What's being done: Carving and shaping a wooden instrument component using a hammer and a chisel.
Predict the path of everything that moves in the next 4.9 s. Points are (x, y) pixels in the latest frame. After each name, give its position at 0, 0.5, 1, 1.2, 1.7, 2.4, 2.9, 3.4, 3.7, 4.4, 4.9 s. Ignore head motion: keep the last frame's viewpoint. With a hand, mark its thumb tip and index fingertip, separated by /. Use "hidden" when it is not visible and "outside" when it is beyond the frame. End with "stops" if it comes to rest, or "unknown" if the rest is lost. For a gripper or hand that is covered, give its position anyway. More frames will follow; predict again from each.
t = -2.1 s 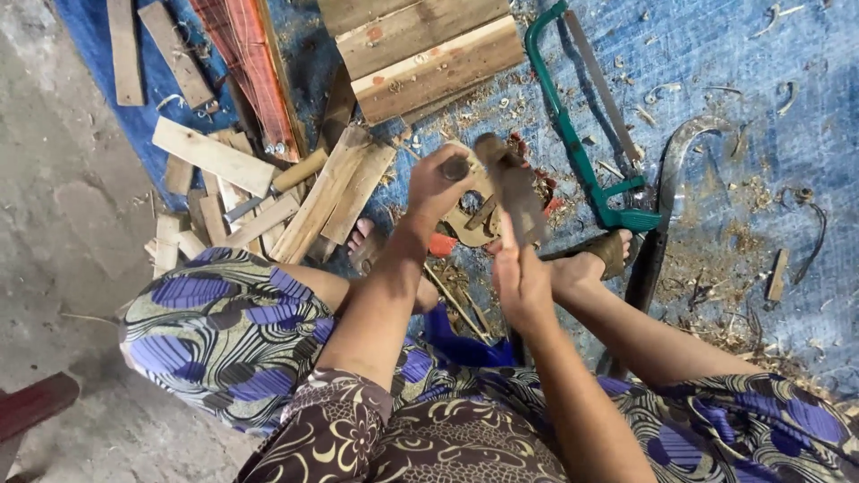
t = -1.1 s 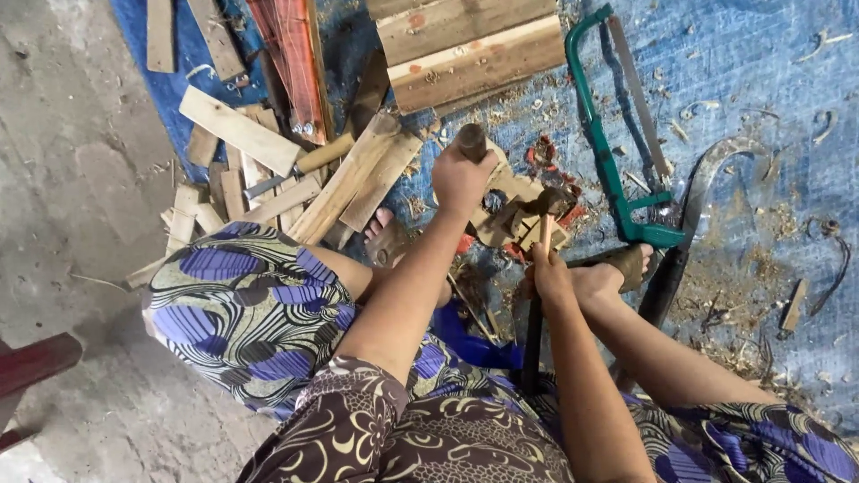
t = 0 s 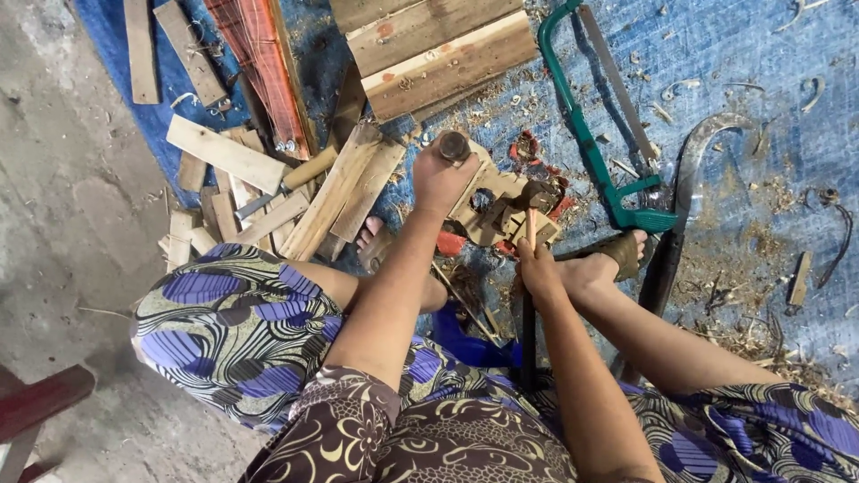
claw hammer with wooden handle and black grip: (530, 251) (530, 250) (530, 251) (531, 250) (534, 245) (522, 236) (551, 232) (523, 224) (535, 229) (540, 237) (544, 248)
chisel with dark wooden handle: (452, 153) (455, 154) (455, 153) (456, 153) (462, 160) (477, 163) (482, 154) (473, 157) (410, 158) (403, 167) (480, 173)
left hand: (477, 157)/(465, 147) (478, 158)/(466, 146) (478, 158)/(469, 146) (478, 158)/(470, 145) (481, 162)/(476, 149) (490, 165)/(480, 139) (496, 167)/(486, 154) (491, 173)/(486, 158) (427, 166)/(420, 148) (403, 196)/(410, 152) (493, 188)/(490, 163)
right hand: (527, 238)/(518, 254) (525, 238)/(518, 255) (524, 238)/(518, 254) (525, 238)/(520, 255) (525, 234)/(522, 250) (517, 239)/(508, 255) (539, 245)/(510, 254) (524, 226)/(501, 248) (537, 232)/(513, 252) (539, 238)/(520, 263) (541, 253)/(513, 265)

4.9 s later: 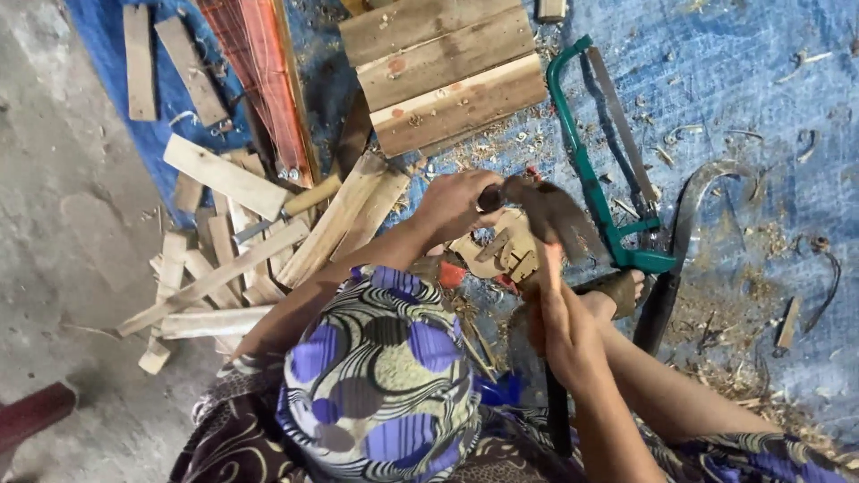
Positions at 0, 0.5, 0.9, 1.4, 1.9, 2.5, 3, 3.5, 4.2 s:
claw hammer with wooden handle and black grip: (553, 282) (524, 286) (574, 272) (611, 220) (617, 233) stops
chisel with dark wooden handle: (489, 200) (476, 203) (431, 183) (291, 198) (304, 205) (258, 221) (256, 220) (251, 233) (63, 322)
carved wooden instrument component with round hole: (494, 243) (494, 243) (494, 243) (494, 243) (471, 216) (490, 231) (475, 213) (459, 201) (472, 208)
left hand: (501, 216)/(499, 190) (488, 217)/(493, 186) (450, 197)/(452, 171) (323, 196)/(313, 192) (332, 205)/(323, 197) (299, 218)/(290, 216) (297, 215)/(280, 214) (252, 216)/(232, 214) (45, 290)/outside
right hand: (555, 291)/(523, 300) (522, 301)/(518, 303) (573, 282)/(548, 287) (603, 233)/(616, 218) (515, 221)/(531, 203) (534, 254)/(533, 254) (467, 244)/(480, 247) (492, 234)/(487, 258) (513, 249)/(506, 255)

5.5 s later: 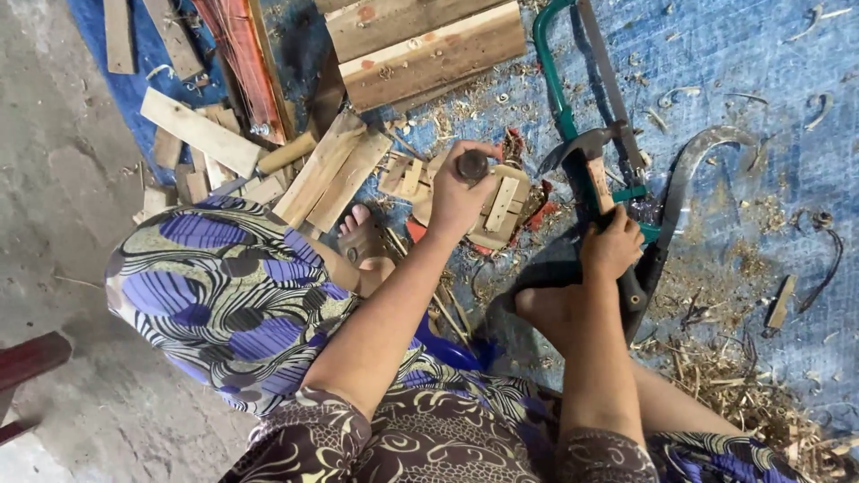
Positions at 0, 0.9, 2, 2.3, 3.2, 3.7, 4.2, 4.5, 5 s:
claw hammer with wooden handle and black grip: (607, 212) (666, 234) (576, 288) (572, 288) (551, 271) (542, 283) (607, 301) stops
chisel with dark wooden handle: (471, 169) (478, 174) (497, 180) (499, 178) (502, 190) (501, 192) (442, 170) (460, 184) (474, 190)
left hand: (491, 180)/(494, 155) (503, 184)/(502, 166) (514, 198)/(513, 180) (512, 193)/(511, 178) (522, 206)/(523, 176) (512, 210)/(516, 183) (465, 179)/(460, 159) (485, 197)/(487, 171) (493, 200)/(496, 177)
right hand: (591, 226)/(618, 206) (627, 241)/(629, 232) (570, 309)/(559, 285) (559, 307)/(566, 277) (545, 291)/(548, 286) (552, 297)/(537, 303) (602, 324)/(567, 311) (604, 322)/(570, 310) (598, 318)/(567, 305)

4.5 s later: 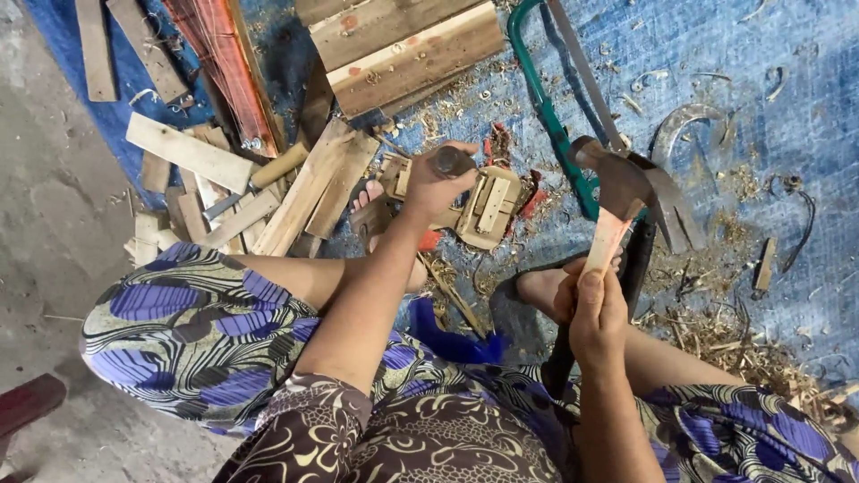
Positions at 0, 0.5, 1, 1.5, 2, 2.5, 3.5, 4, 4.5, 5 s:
claw hammer with wooden handle and black grip: (601, 255) (598, 251) (631, 290) (619, 291) (594, 271) (601, 287) (576, 263) (581, 257) (588, 259) (551, 262)
chisel with dark wooden handle: (451, 164) (465, 169) (488, 181) (493, 179) (492, 178) (495, 186) (441, 161) (448, 166) (470, 169) (495, 189)
left hand: (476, 174)/(475, 149) (484, 177)/(485, 154) (504, 189)/(498, 168) (508, 195)/(500, 166) (509, 192)/(500, 170) (503, 207)/(502, 173) (465, 161)/(448, 162) (478, 164)/(453, 161) (501, 175)/(476, 169) (503, 191)/(486, 149)
right hand: (600, 275)/(567, 270) (593, 271)/(563, 265) (592, 302)/(565, 297) (586, 309)/(575, 296) (571, 293)/(554, 297) (562, 314)/(548, 297) (573, 278)/(541, 295) (578, 276)/(547, 285) (581, 280)/(547, 296) (544, 275)/(552, 287)

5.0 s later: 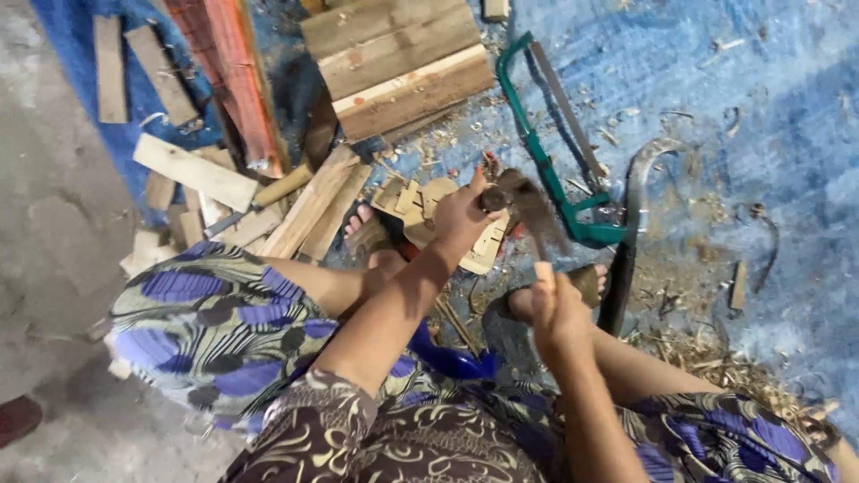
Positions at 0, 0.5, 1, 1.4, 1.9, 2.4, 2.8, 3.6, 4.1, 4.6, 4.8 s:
claw hammer with wooden handle and black grip: (544, 268) (543, 253) (531, 259) (577, 271) (570, 271) (523, 255) (529, 262) (583, 268) (582, 265) (577, 296) (528, 259)
chisel with dark wooden handle: (490, 201) (480, 185) (477, 193) (452, 172) (467, 181) (480, 188) (483, 192) (427, 173) (443, 173) (481, 185) (486, 193)
left hand: (497, 204)/(480, 164) (480, 185)/(478, 182) (488, 204)/(467, 192) (473, 181)/(456, 174) (488, 190)/(467, 181) (495, 205)/(479, 187) (489, 192)/(482, 189) (446, 166)/(427, 174) (470, 175)/(448, 178) (500, 189)/(473, 187) (501, 206)/(481, 187)
right hand: (538, 280)/(546, 292) (535, 278)/(534, 292) (525, 285)/(527, 298) (573, 288)/(541, 311) (569, 286)/(539, 306) (521, 274)/(528, 277) (529, 286)/(528, 287) (581, 283)/(546, 311) (579, 282)/(545, 306) (554, 309)/(540, 304) (529, 274)/(531, 273)

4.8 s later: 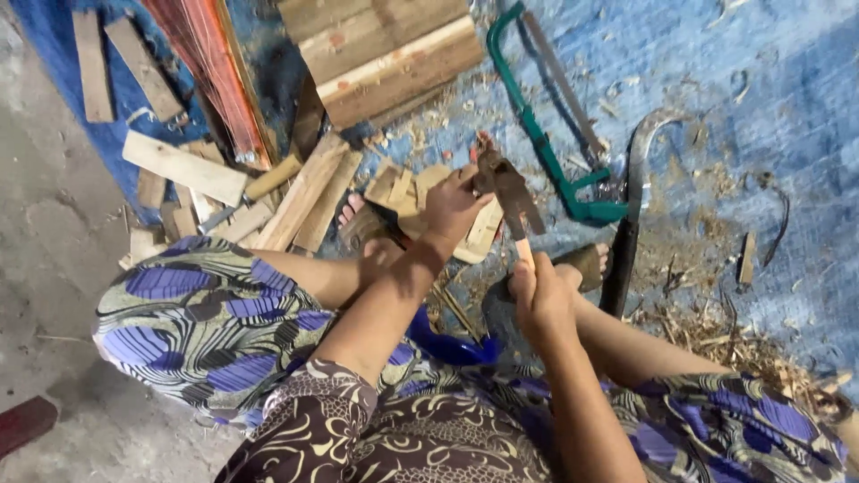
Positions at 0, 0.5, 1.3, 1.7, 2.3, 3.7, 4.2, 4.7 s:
claw hammer with wooden handle and black grip: (523, 248) (533, 243) (557, 246) (568, 274) (521, 249) (569, 244) (581, 256) (526, 261)
chisel with dark wooden handle: (481, 182) (471, 173) (455, 167) (468, 175) (475, 178) (446, 177) (463, 180) (473, 185)
left hand: (496, 196)/(475, 177) (489, 193)/(469, 185) (478, 178)/(458, 178) (484, 185)/(468, 178) (489, 188)/(475, 176) (465, 183)/(458, 166) (481, 187)/(470, 178) (482, 199)/(475, 172)
right hand: (524, 263)/(527, 263) (526, 264)/(518, 272) (557, 262)/(534, 274) (558, 284)/(534, 308) (519, 263)/(520, 279) (569, 260)/(544, 274) (574, 280)/(545, 305) (521, 279)/(520, 290)

